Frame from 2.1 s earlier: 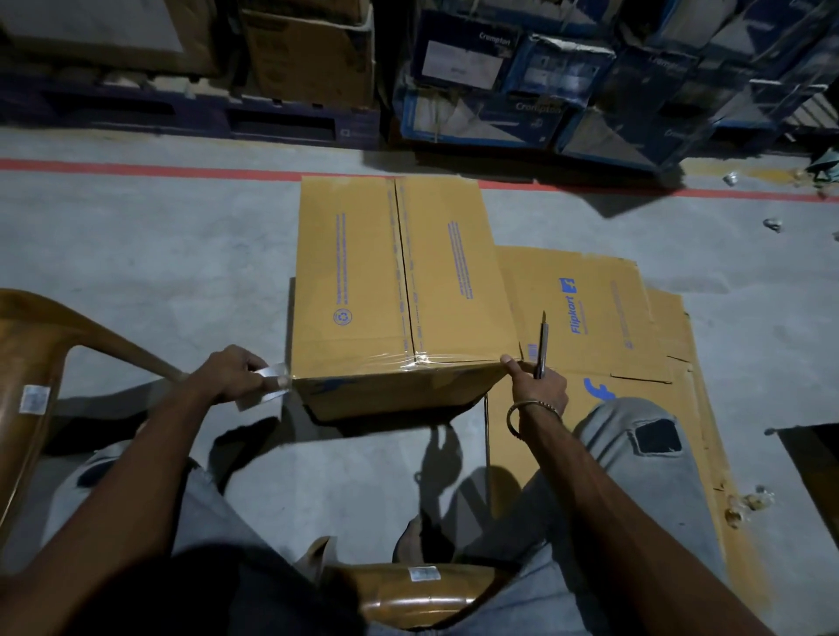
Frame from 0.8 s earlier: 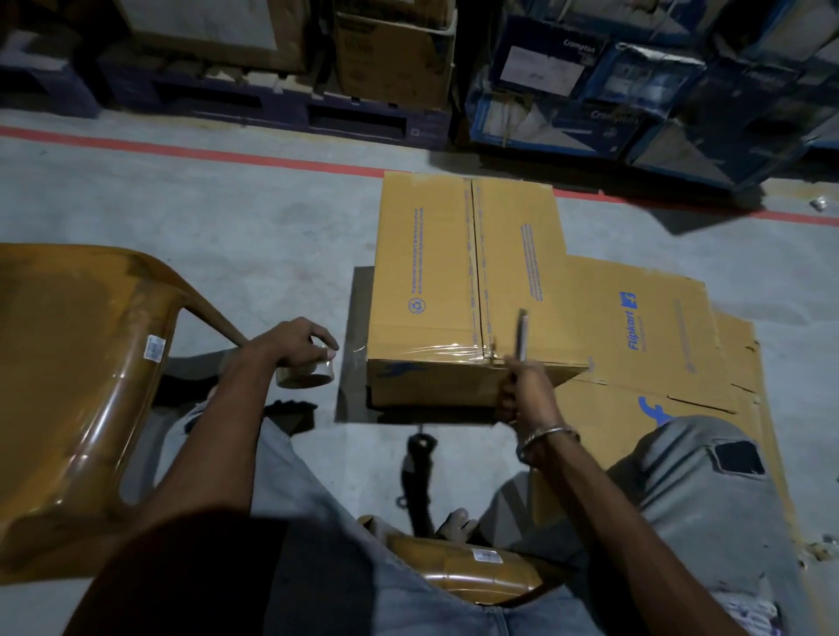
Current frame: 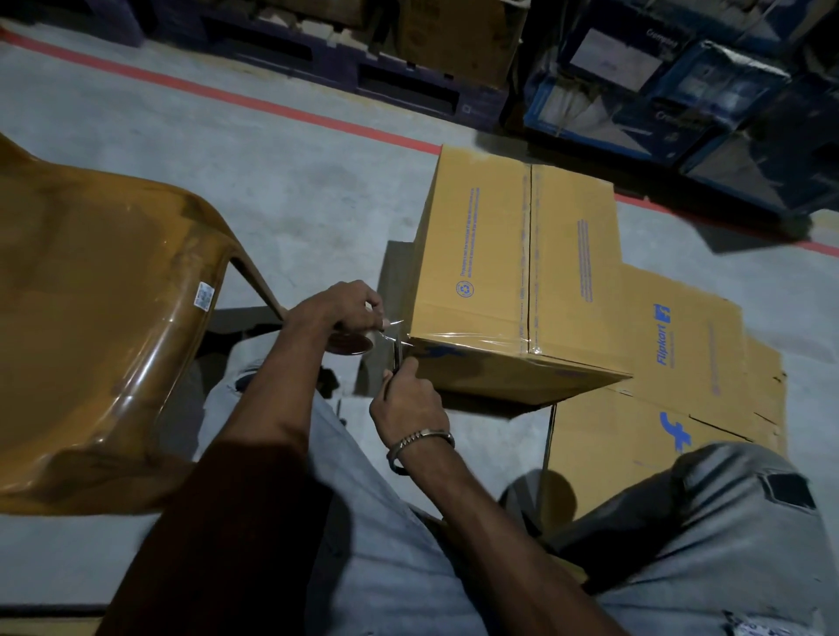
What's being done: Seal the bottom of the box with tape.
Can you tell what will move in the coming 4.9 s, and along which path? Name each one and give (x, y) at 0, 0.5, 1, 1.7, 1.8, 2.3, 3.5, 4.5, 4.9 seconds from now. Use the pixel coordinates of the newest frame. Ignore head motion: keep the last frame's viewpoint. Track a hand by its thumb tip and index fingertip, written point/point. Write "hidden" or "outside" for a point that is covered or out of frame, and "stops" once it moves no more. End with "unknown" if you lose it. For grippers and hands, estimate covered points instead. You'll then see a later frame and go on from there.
brown cardboard box: (520, 273) (520, 273) (520, 273) (520, 273) (520, 273) (520, 273) (509, 275) (510, 341) (503, 344)
roll of clear tape: (349, 336) (352, 336) (351, 335) (342, 323) (341, 325) (346, 328) (398, 285) (411, 317) (546, 260)
metal utility knife: (396, 361) (396, 353) (393, 355) (432, 309) (429, 296) (421, 306) (627, 305) (662, 315) (630, 227)
left hand: (385, 328)/(378, 328) (390, 331)/(380, 330) (390, 332)/(380, 332) (379, 314)/(369, 315) (379, 314)/(368, 316) (381, 316)/(369, 320) (407, 264)/(405, 255) (424, 298)/(427, 282) (564, 233)/(578, 225)
right hand: (388, 372)/(401, 374) (381, 372)/(402, 363) (374, 374)/(399, 367) (417, 325)/(436, 331) (410, 311)/(443, 317) (413, 341)/(445, 305) (620, 316)/(611, 309) (640, 335)/(630, 325) (601, 225)/(591, 249)

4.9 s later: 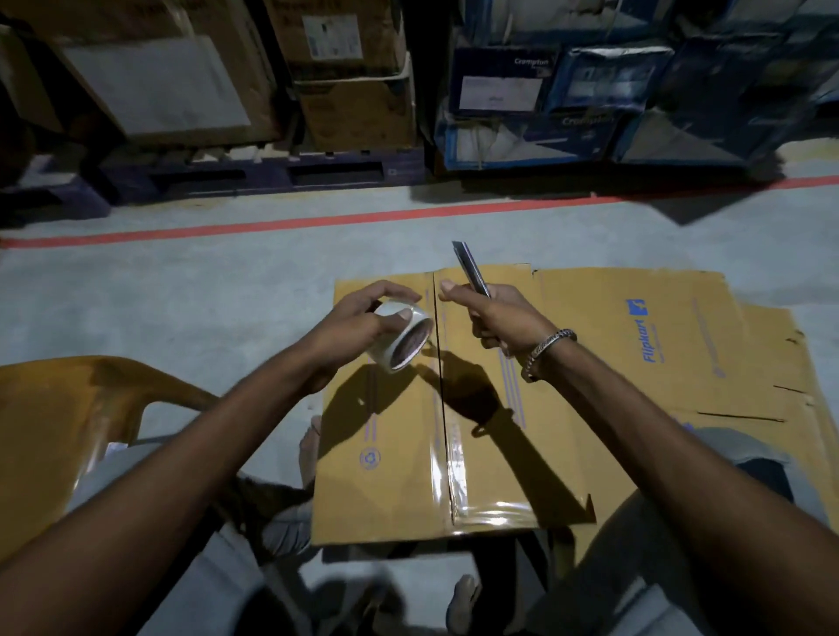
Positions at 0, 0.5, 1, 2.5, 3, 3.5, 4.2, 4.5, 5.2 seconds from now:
roll of clear tape: (400, 336) (419, 304) (437, 313) (393, 275) (355, 269) (355, 257) (324, 265) (315, 266) (305, 275)
metal utility knife: (475, 278) (477, 264) (504, 286) (549, 269) (537, 261) (548, 254) (562, 250) (565, 248) (566, 257)
left hand: (408, 306)/(421, 293) (429, 293)/(427, 257) (446, 291)/(430, 266) (418, 258)/(402, 274) (384, 258)/(360, 272) (375, 250)/(359, 256) (348, 250)/(327, 261) (333, 239)/(319, 258) (333, 256)/(311, 274)
right hand: (442, 287)/(449, 308) (438, 286)/(438, 288) (461, 290)/(460, 294) (506, 259)/(498, 267) (496, 256)/(499, 265) (509, 249)/(520, 261) (523, 247)/(540, 253) (526, 246)/(546, 249) (529, 256)/(550, 258)

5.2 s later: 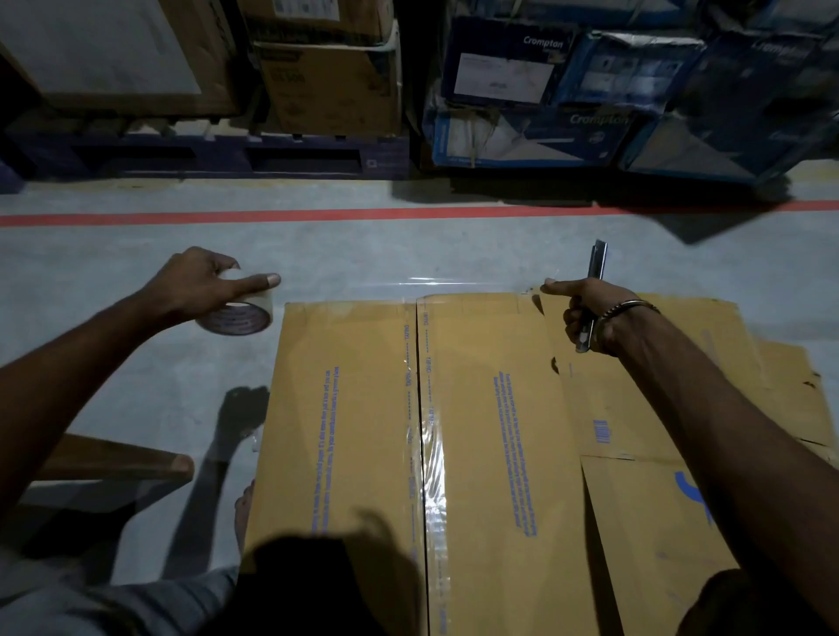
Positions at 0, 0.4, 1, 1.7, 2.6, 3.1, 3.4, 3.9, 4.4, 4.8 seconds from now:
roll of clear tape: (236, 303) (249, 302) (254, 315) (251, 327) (255, 323) (235, 331) (231, 337) (221, 328) stops
metal utility knife: (591, 294) (592, 296) (579, 309) (528, 284) (314, 295) (317, 292) (322, 283) (278, 375) (254, 345) (249, 323)
left hand: (279, 278)/(247, 300) (296, 286)/(260, 300) (297, 295)/(256, 314) (292, 295)/(249, 319) (271, 290)/(259, 313) (263, 312)/(244, 330) (258, 313)/(249, 315) (245, 307)/(262, 303) (246, 308)/(255, 311) (254, 308)/(256, 309)
right hand: (542, 289)/(569, 293) (545, 289)/(551, 298) (533, 293)/(551, 318) (528, 291)/(526, 292) (317, 299)/(334, 310) (308, 294)/(336, 308) (306, 290)/(334, 300) (258, 376)/(258, 363) (239, 358)/(263, 367) (244, 360)/(261, 300)

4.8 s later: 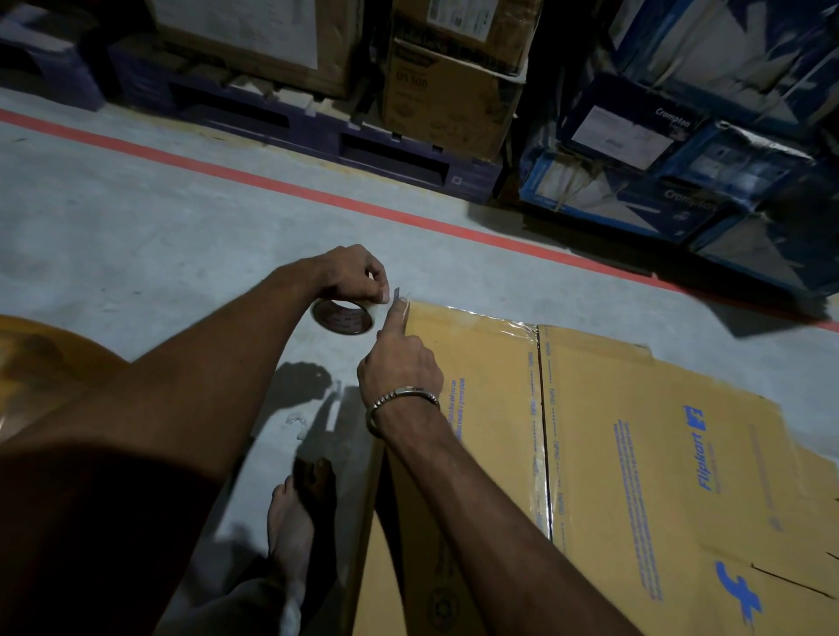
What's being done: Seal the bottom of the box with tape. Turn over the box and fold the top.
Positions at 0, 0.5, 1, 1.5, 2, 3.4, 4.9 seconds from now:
roll of clear tape: (343, 309) (345, 307) (345, 303) (328, 308) (322, 299) hidden outside
metal utility knife: (395, 315) (391, 312) (398, 323) (432, 317) (429, 273) outside outside
left hand: (382, 299)/(384, 300) (385, 294)/(386, 295) (386, 293)/(385, 292) (377, 290)/(362, 291) (382, 292)/(352, 276) outside (497, 456)/(459, 395)
right hand: (382, 352)/(410, 294) (376, 351)/(401, 293) (376, 358)/(399, 310) (422, 338)/(437, 330) (404, 305)/(439, 288) outside (601, 462)/(601, 421)

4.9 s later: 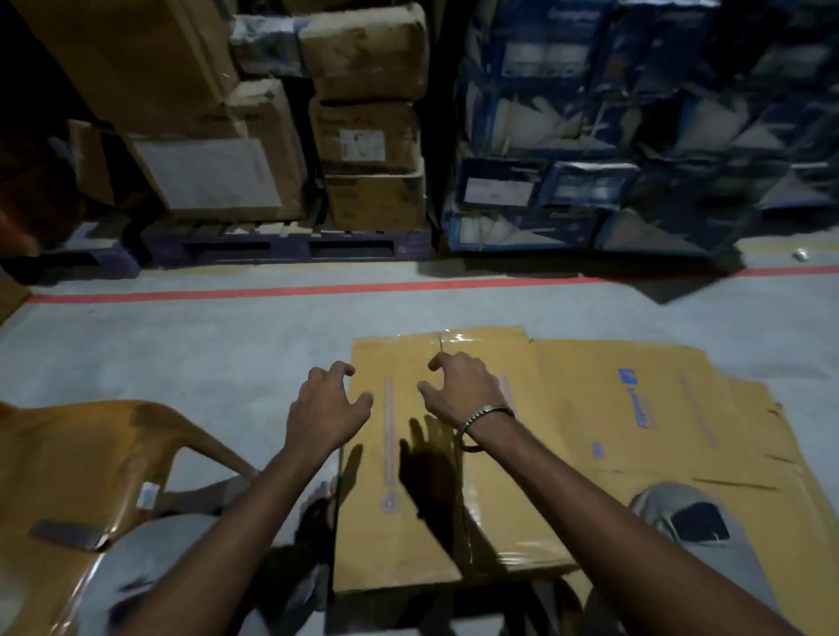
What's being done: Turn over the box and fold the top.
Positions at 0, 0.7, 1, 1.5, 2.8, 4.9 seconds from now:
brown cardboard box: (452, 459) (454, 455) (459, 389) (441, 372) (442, 382) (445, 404)
left hand: (371, 392)/(353, 371) (401, 385)/(360, 405) (398, 354)/(382, 359) (385, 367)/(362, 375) (374, 393)/(345, 404) (411, 448)/(401, 425)
right hand: (423, 382)/(433, 365) (507, 388)/(547, 383) (521, 351)/(565, 332) (530, 401)/(533, 397) (450, 385)/(522, 356) (553, 440)/(558, 448)

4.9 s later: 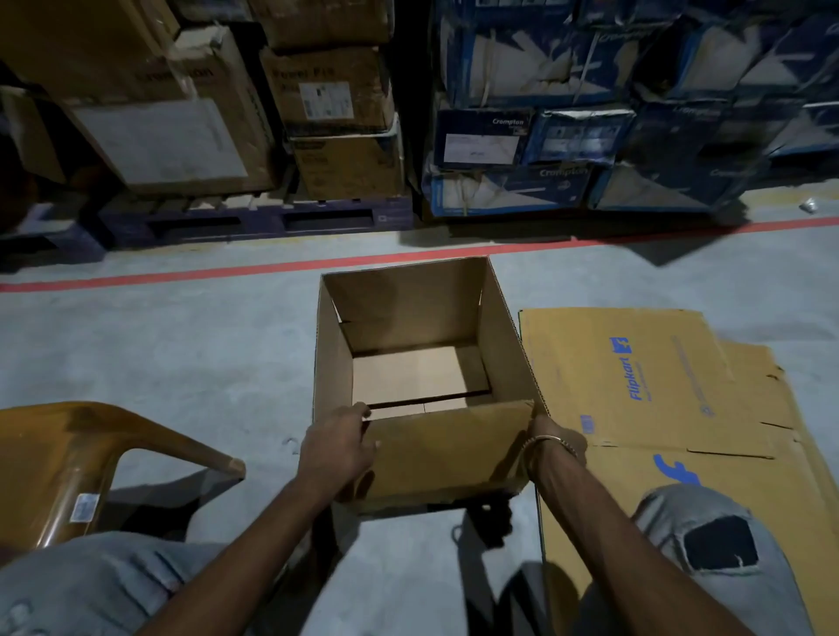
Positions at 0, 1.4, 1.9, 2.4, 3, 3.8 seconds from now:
brown cardboard box: (422, 387) (419, 387) (436, 384) (430, 400) (421, 397) (402, 385)
left hand: (379, 440)/(369, 415) (372, 430)/(371, 388) (417, 406)/(390, 362) (414, 479)/(411, 442) (393, 464)/(369, 444) (363, 447)/(330, 455)
right hand: (536, 423)/(542, 431) (402, 398)/(426, 347) (415, 406)/(434, 357) (482, 376)/(511, 355) (459, 450)/(487, 421) (440, 435)/(495, 420)

